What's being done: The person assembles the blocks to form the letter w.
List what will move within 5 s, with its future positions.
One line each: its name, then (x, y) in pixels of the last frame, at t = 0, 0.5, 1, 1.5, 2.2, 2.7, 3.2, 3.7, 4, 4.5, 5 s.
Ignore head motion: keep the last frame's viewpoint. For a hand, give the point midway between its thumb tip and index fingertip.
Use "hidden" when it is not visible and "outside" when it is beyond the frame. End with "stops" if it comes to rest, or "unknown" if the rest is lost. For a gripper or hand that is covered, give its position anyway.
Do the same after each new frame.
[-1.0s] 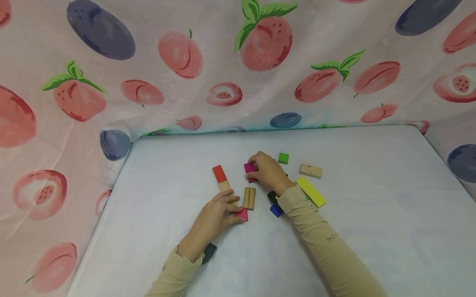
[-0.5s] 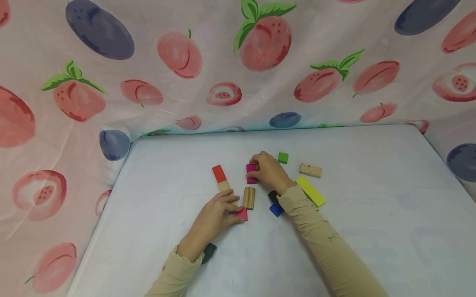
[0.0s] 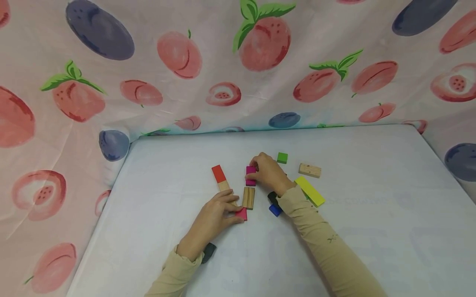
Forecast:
right hand: (249, 173) (249, 174) (249, 175) (249, 175) (249, 172) (256, 164) (263, 160) (270, 158) (273, 157) (280, 155) (281, 156)

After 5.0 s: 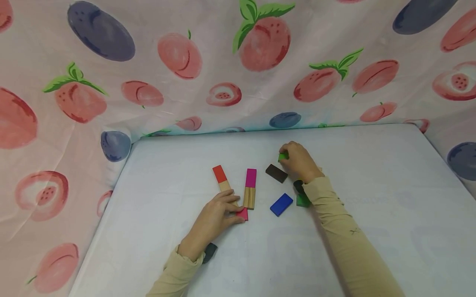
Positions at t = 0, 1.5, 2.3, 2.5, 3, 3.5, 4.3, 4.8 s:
small light green square block: (283, 157) (271, 157) (262, 161) (262, 162) (259, 163) stops
right hand: (282, 156) (270, 156) (261, 161) (261, 162) (259, 162) (257, 164) (257, 165) (262, 164)

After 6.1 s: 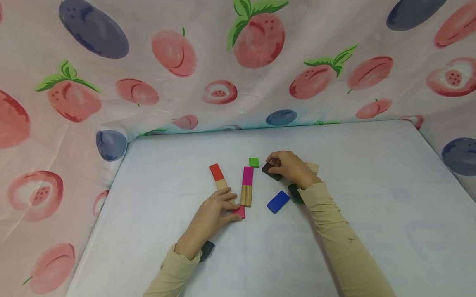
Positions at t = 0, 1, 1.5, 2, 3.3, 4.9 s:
dark brown rectangular block: (272, 172) (269, 174) (267, 175) stops
right hand: (269, 166) (267, 169) (264, 169) (263, 169) (263, 170) (268, 178)

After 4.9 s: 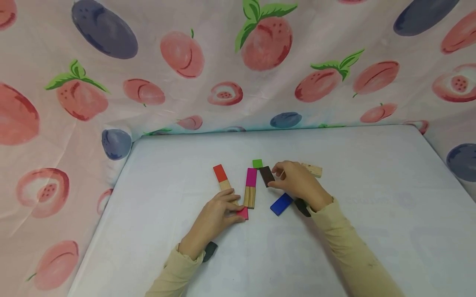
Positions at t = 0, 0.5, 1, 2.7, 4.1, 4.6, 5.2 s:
right hand: (272, 180) (274, 190) (275, 197) (280, 201) (278, 198) (277, 196) (278, 194)

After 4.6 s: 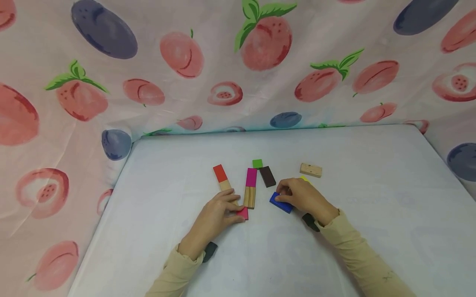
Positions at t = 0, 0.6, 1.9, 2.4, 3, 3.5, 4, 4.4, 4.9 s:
right hand: (277, 196) (278, 194) (276, 191) (276, 190) (276, 190) (275, 189) (279, 189) (284, 190) (293, 196)

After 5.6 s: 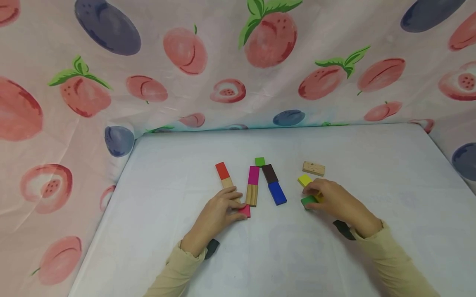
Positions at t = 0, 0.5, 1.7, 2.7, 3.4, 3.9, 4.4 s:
darker green square block: (309, 201) (308, 202) (303, 205) (292, 210) stops
right hand: (305, 201) (309, 203) (303, 206) (292, 209) (290, 209) (290, 209) (296, 201)

